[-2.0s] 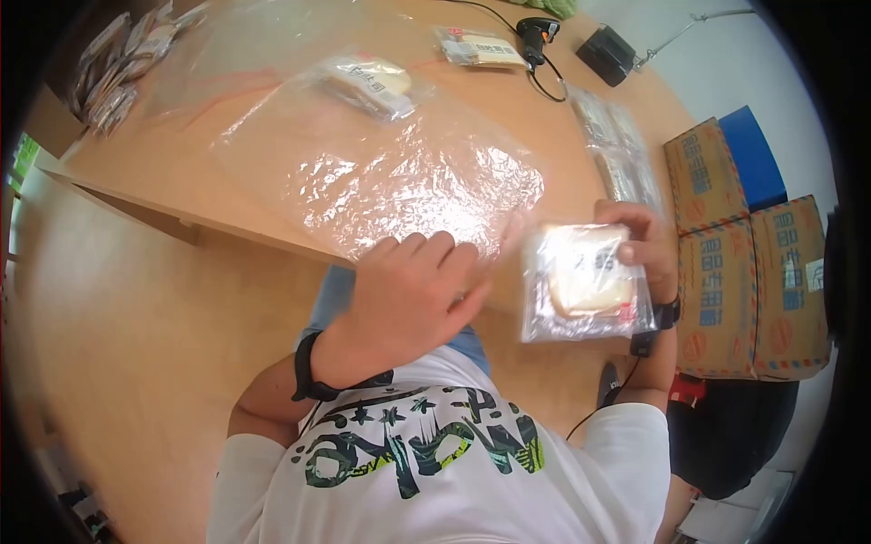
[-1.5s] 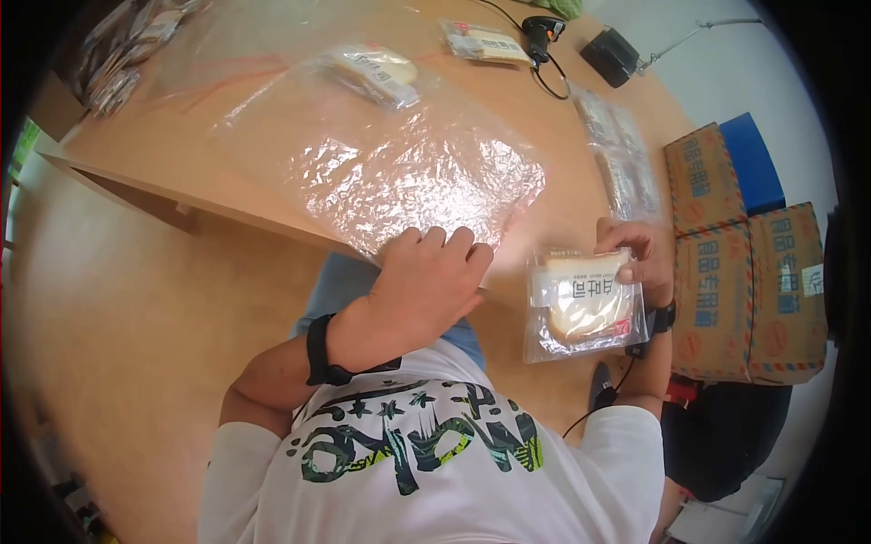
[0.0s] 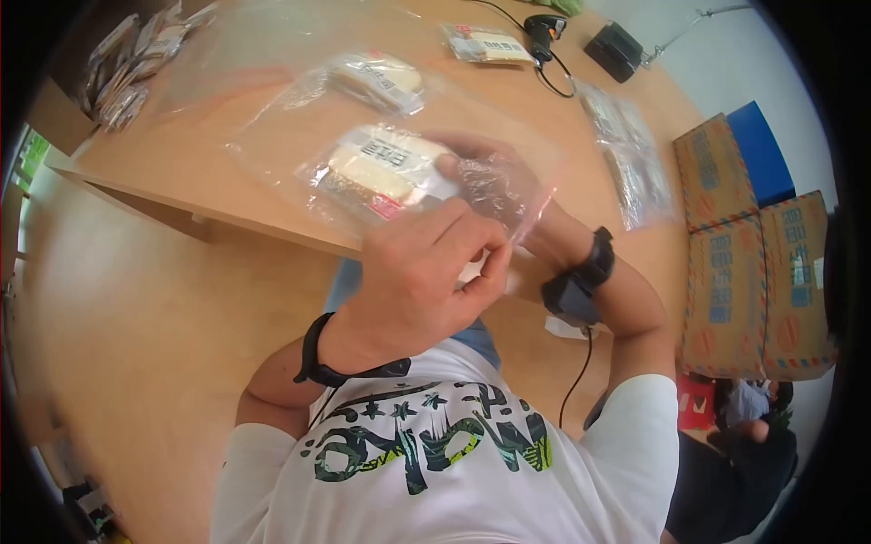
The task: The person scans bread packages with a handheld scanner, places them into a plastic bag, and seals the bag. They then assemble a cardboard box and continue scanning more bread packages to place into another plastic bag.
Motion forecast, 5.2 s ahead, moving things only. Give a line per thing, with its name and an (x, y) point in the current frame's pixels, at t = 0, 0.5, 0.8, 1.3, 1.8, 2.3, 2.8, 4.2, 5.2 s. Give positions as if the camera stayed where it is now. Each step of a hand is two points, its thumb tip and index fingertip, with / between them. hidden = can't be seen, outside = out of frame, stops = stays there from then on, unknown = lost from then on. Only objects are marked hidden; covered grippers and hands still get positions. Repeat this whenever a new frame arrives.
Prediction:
clear zip bag with red seal: (388, 156) (374, 152) (397, 145) (438, 158) (424, 152) (424, 152) (434, 159) (414, 148) (420, 170)
wrapped toast slice: (381, 170) (308, 131) (315, 134) stops
wrapped toast slice: (487, 44) (487, 44) (487, 44) (487, 44) (479, 46) (620, 104) (604, 226) (465, 136) (471, 148)
wrapped toast slice: hidden hidden hidden hidden hidden (502, 53) (502, 53) (502, 53) (534, 63)
left hand: (486, 249)/(493, 242) (490, 260)/(492, 256) (482, 259)/(483, 246) (389, 93)/(386, 53) (391, 108)/(381, 68) (513, 330)/(517, 242) (474, 276)/(479, 269) (493, 264)/(509, 248) (366, 202)/(378, 125)
right hand: (445, 159)/(423, 142) (363, 171)/(347, 111) (381, 167)/(364, 118) (564, 96)/(549, 92) (509, 67)/(492, 38) (631, 121)/(626, 104) (625, 249)/(624, 222) (514, 216)/(487, 164) (555, 74)/(547, 61)

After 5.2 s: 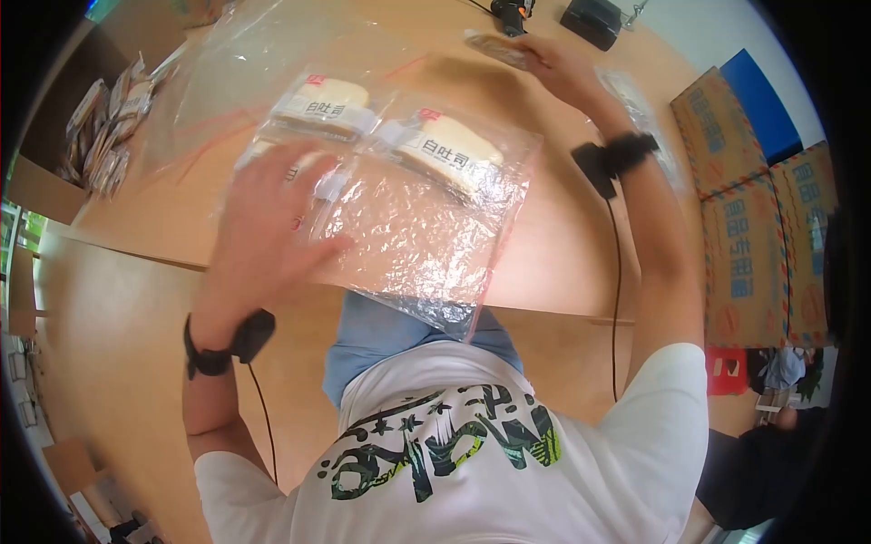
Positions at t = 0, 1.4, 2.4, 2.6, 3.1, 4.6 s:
clear zip bag with red seal: (388, 201) (395, 197) (404, 211) (443, 222) (432, 216) (496, 147)
wrapped toast slice: (283, 166) (283, 166) (283, 166) (283, 166) (283, 166) (475, 80)
wrapped toast slice: (449, 154) (449, 154) (449, 154) (449, 154) (449, 154) (530, 187)
wrapped toast slice: (501, 50) (546, 271) (424, 263) (407, 244) (450, 262) (457, 164)
left hand: (341, 244)/(334, 165) (454, 273)/(460, 228) (474, 311)/(493, 299) (485, 318)/(503, 310) (478, 376)/(483, 271) (442, 224)/(455, 187)
right hand: (527, 57)/(517, 44) (586, 282)/(563, 269) (470, 315)/(468, 287) (430, 300)/(440, 286) (582, 167)/(570, 143) (529, 252)/(529, 235)

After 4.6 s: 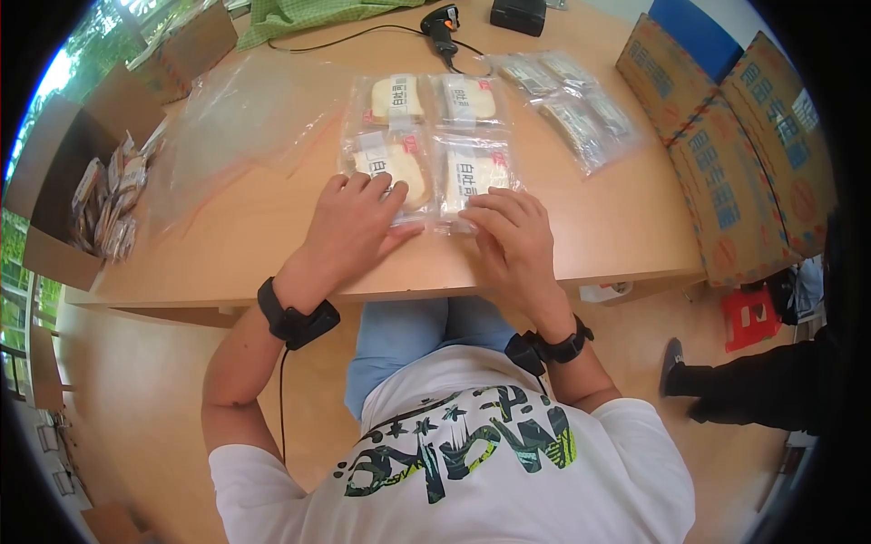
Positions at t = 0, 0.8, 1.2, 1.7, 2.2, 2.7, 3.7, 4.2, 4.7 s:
clear zip bag with red seal: (429, 150) (433, 150) (450, 149) (456, 155) (453, 163) (451, 215) (580, 145) (431, 180) (435, 188)
wrapped toast slice: (395, 99) (408, 95) (422, 94) (419, 103) (416, 112) (408, 141) (446, 419) (382, 231) (389, 230)
wrapped toast slice: (476, 177) (481, 171) (500, 175) (504, 184) (503, 191) (509, 224) (681, 63) (471, 130) (472, 134)
wrapped toast slice: (389, 170) (385, 173) (401, 167) (408, 183) (413, 199) (413, 247) outside (385, 130) (384, 132)
left hand: (398, 226)/(400, 191) (468, 230)/(459, 199) (461, 219)/(462, 202) (395, 257)/(420, 226) (365, 255)/(389, 237) (372, 307)/(387, 293) unknown
right hand: (478, 231)/(471, 215) (510, 227)/(506, 208) (546, 225)/(546, 200) (566, 240)/(561, 221) (570, 242)/(557, 222) (566, 284)/(559, 254) unknown

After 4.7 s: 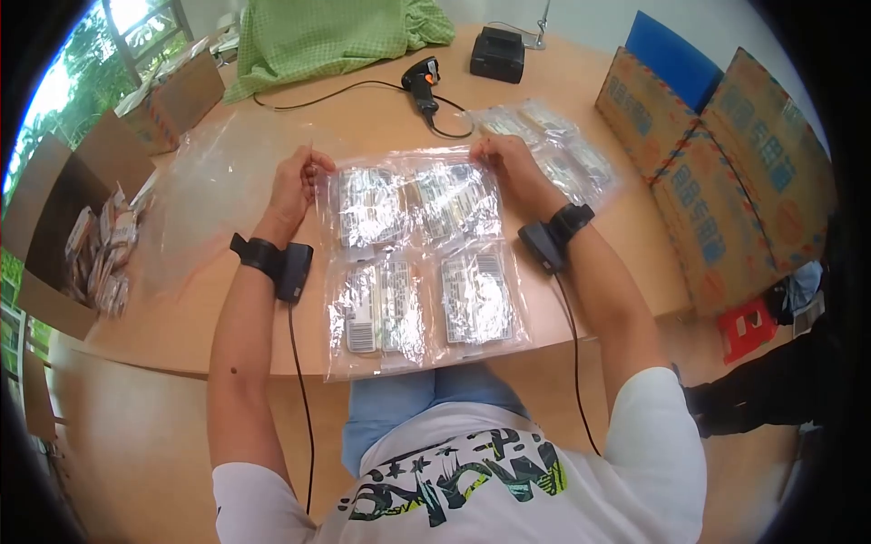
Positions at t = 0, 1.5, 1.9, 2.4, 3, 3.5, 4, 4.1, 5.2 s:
clear zip bag with red seal: (422, 258) (419, 278) (419, 278) (419, 278) (419, 278) (419, 278) (419, 278) (419, 278) (396, 287)
wrapped toast slice: (378, 307) (375, 327) stops
wrapped toast slice: (369, 207) (364, 228) stops
zip bag of four toast packs: hidden (545, 156) (544, 152) (551, 139) (566, 150) (560, 163) (561, 161) stops
left hand: (321, 154)/(327, 162) (423, 159)/(436, 125) (531, 209)/(547, 185) (554, 127)/(563, 118) (373, 171)/(370, 158) (379, 182)/(376, 177) (381, 182)/(402, 167) (381, 183)/(407, 169) (356, 188)/(354, 184)
right hand: (479, 145)/(475, 154) (610, 210)/(599, 194) (594, 198)/(584, 186) (576, 142)/(573, 131) (622, 152)/(618, 150) (618, 206)/(615, 211) (572, 201)/(575, 171) (545, 187)/(545, 154) (464, 182)/(468, 174)

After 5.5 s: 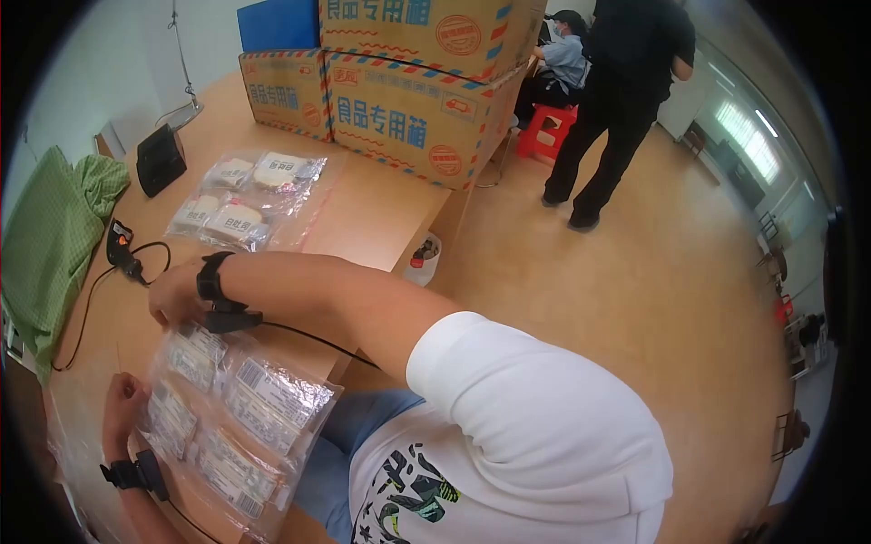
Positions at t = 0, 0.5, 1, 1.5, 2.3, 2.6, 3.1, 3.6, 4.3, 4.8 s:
clear zip bag with red seal: (229, 424) (243, 426) (222, 408) (218, 378) (206, 309) (220, 266) (249, 199) (243, 200) (236, 213) (238, 216)
wrapped toast slice: (234, 472) (241, 487) (215, 480) (206, 436) (149, 332) (162, 263) (232, 160) (232, 164) stops
wrapped toast slice: (195, 356) (207, 362) (209, 352) (226, 324) (259, 296) (278, 263) (264, 212) (241, 213) (234, 228) (231, 232)
wrapped toast slice: (170, 418) (171, 416) (157, 393) (161, 342) (198, 236) (247, 195) (285, 164) (283, 176) stops
left hand: (144, 389)/(137, 392) (137, 380)/(137, 380) (129, 347)/(125, 333) (99, 379)/(99, 366) (159, 407)/(161, 390) (124, 289)/(128, 286) (266, 227)/(249, 195) (291, 265)/(270, 237) (249, 259)/(240, 286) (224, 296)/(220, 298)
right hand: (177, 329)/(172, 323) (170, 351)/(158, 340) (139, 345)/(149, 347) (157, 299)/(162, 299) (226, 198)/(224, 221) (288, 178)/(277, 191) (312, 170)/(302, 175) (299, 184)/(289, 193) (310, 190)/(297, 169) (323, 159)/(321, 152)

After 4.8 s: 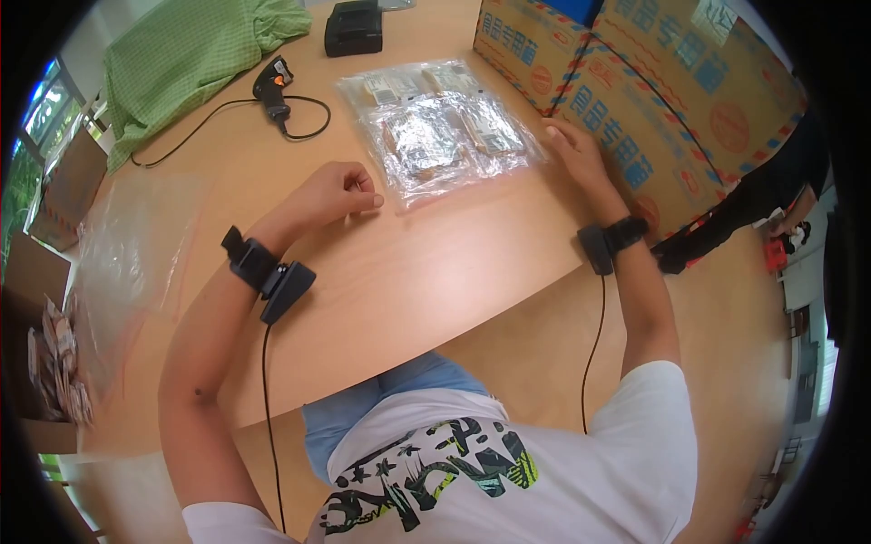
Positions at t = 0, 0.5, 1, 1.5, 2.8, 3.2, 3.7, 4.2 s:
clear zip bag with red seal: (442, 133) (423, 139) (427, 125) (449, 100) (426, 124) (426, 126) (432, 117) (410, 86)
wrapped toast slice: (425, 144) (414, 154) (421, 135) hidden (404, 134) (404, 133) hidden hidden
wrapped toast slice: (491, 126) (484, 129) (488, 128) hidden (472, 119) (470, 119) hidden hidden
left hand: (378, 202)/(370, 199) (395, 244)/(405, 206) (422, 172)/(417, 159) (387, 83)/(391, 91) (384, 161)/(371, 176) (394, 171)/(380, 159) (378, 149)/(386, 140) (394, 66)/(380, 65)
right hand: (545, 133)/(543, 124) (480, 208)/(473, 178) (513, 178)/(509, 163) (533, 109)/(535, 108) (513, 140)/(518, 148) (512, 143)/(519, 134) (526, 122)/(524, 115) (424, 75)/(429, 71)

